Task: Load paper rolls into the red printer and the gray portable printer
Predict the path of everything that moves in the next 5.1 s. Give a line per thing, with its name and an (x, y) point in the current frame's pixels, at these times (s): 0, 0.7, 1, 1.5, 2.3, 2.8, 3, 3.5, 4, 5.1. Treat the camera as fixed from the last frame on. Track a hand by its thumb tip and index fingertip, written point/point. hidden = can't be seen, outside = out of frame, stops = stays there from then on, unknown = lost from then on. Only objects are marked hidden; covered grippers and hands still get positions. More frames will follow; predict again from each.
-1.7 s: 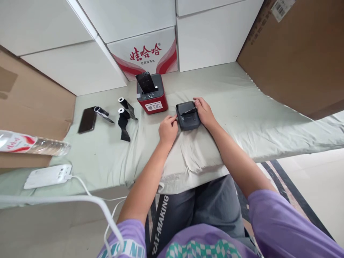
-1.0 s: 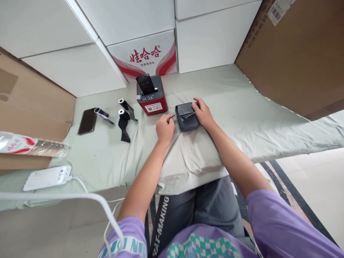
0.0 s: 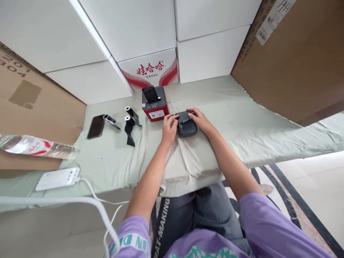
gray portable printer: (186, 124) (186, 124) (186, 124) (186, 124) (187, 124) (187, 124) (186, 125) (185, 125) (182, 105) (182, 102)
red printer: (155, 105) (155, 105) (155, 105) (155, 105) (155, 105) (155, 105) (155, 105) (155, 105) (155, 105) (163, 122)
left hand: (176, 122)/(180, 116) (175, 123)/(176, 114) (174, 123)/(175, 116) (174, 122)/(176, 117) (174, 123)/(177, 118) (179, 119)/(178, 115) (181, 120)/(179, 115) (175, 121)/(177, 115) (159, 117)/(157, 110) (152, 132)/(155, 125)
right hand: (188, 115)/(185, 111) (189, 110)/(187, 110) (190, 109)/(187, 110) (190, 108)/(188, 110) (192, 108)/(189, 108) (187, 115)/(186, 109) (187, 116)/(186, 107) (191, 125)/(195, 117) (180, 116)/(190, 100) (164, 137)/(170, 114)

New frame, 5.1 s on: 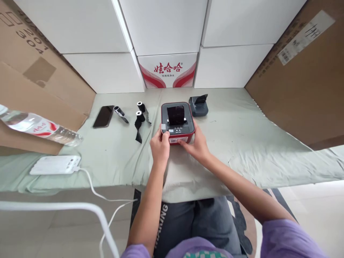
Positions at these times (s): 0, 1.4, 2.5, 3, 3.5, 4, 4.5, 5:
black paper roll: (176, 115) (176, 115) (176, 115) (176, 115) (176, 115) (172, 121) (172, 111) (145, 104)
left hand: (165, 131)/(168, 125) (165, 126)/(166, 108) (166, 126)/(167, 107) (164, 121)/(167, 107) (161, 116)/(164, 107) (162, 117)/(164, 107) (163, 117)/(163, 107) (161, 114)/(154, 102)
right hand: (177, 138)/(186, 116) (192, 107)/(180, 104) (190, 109)/(182, 102) (193, 108)/(188, 102) (177, 120)/(173, 119) (181, 124)/(180, 125) (179, 100)/(184, 106) (148, 78)/(152, 85)

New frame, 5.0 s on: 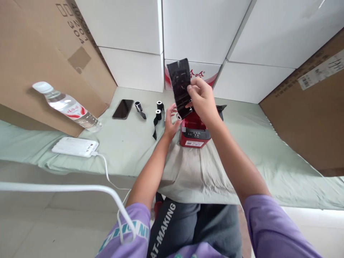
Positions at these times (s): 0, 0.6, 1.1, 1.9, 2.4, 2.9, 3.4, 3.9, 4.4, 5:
black paper roll: (184, 106) (136, 99) (148, 105) (152, 110) stops
black paper roll: (160, 106) (160, 106) (160, 106) (161, 105) (198, 106) (201, 120) (198, 123) (197, 125) (206, 127) (206, 127)
left hand: (183, 117)/(177, 105) (140, 99)/(131, 94) (152, 109)/(149, 106) (161, 103)/(160, 101) (199, 114)/(204, 104) (203, 127)/(205, 120) (195, 122)/(199, 119) (195, 127)/(197, 128) (203, 103)/(203, 105) (203, 117)/(194, 125)
right hand: (186, 84)/(185, 90) (155, 136)/(153, 128) (156, 135)/(155, 130) (161, 130)/(160, 129) (160, 130)/(159, 130) (155, 134)/(155, 135) (155, 132)/(153, 138) unknown

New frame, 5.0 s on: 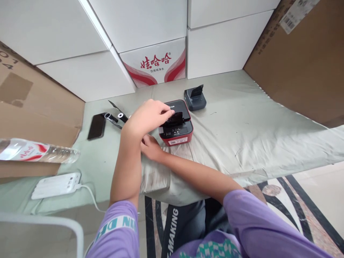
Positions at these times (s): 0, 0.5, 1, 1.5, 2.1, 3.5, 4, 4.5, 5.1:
gray portable printer: (195, 99) (195, 99) (195, 99) (195, 99) (195, 99) (195, 99) (195, 99) (193, 97) (184, 113)
red printer: (175, 123) (177, 123) (176, 124) (175, 123) (165, 99) (162, 98) stops
left hand: (174, 110)/(169, 122) (185, 110)/(172, 127) (183, 109)/(173, 122) (175, 138)/(163, 117) (166, 105)/(152, 92) (165, 109)/(149, 97) (164, 110)/(150, 100) (163, 111)/(152, 101) (163, 110)/(153, 104)

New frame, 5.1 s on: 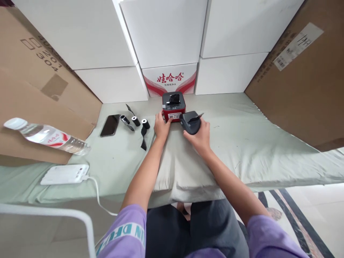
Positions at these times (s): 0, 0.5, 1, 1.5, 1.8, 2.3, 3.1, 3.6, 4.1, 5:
gray portable printer: (191, 123) (176, 133) (176, 134) (177, 133) (177, 134) (178, 135) (175, 139) stops
white paper roll with black tail: hidden hidden hidden hidden hidden hidden (173, 135) (173, 136) (174, 135) (128, 139)
left hand: (171, 118)/(164, 112) (166, 121)/(168, 125) (164, 139)/(166, 128) (163, 140)/(168, 133) (164, 141)/(168, 133) (163, 140)/(168, 132) (163, 137)/(166, 126) (165, 136)/(171, 135) (171, 137)/(171, 136) unknown
right hand: (185, 131)/(197, 116) (169, 144)/(183, 125) (170, 148)/(181, 118) (173, 145)/(183, 114) (172, 144)/(183, 114) (174, 143)/(185, 114) (177, 142)/(183, 115) (177, 142)/(174, 128) (180, 134)/(179, 120) (177, 131)/(179, 120)

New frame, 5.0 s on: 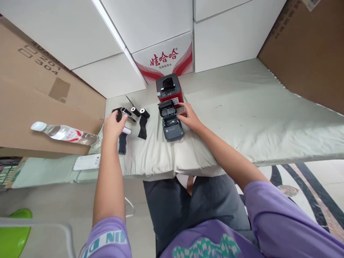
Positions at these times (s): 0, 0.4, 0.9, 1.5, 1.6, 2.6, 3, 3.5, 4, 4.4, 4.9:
black paper roll with white end: (144, 115) (137, 108) (158, 102) (171, 109) (172, 109) (177, 107) (177, 109) (176, 109) (174, 110) stops
right hand: (175, 116)/(176, 104) (175, 116)/(176, 104) (176, 113)/(174, 106) (176, 112)/(174, 114) (176, 112)/(174, 113) (180, 106)/(179, 108) (180, 106)/(179, 106) (180, 105)/(180, 106) (179, 107)/(180, 108) (181, 104)/(181, 108) (180, 104)/(180, 113)

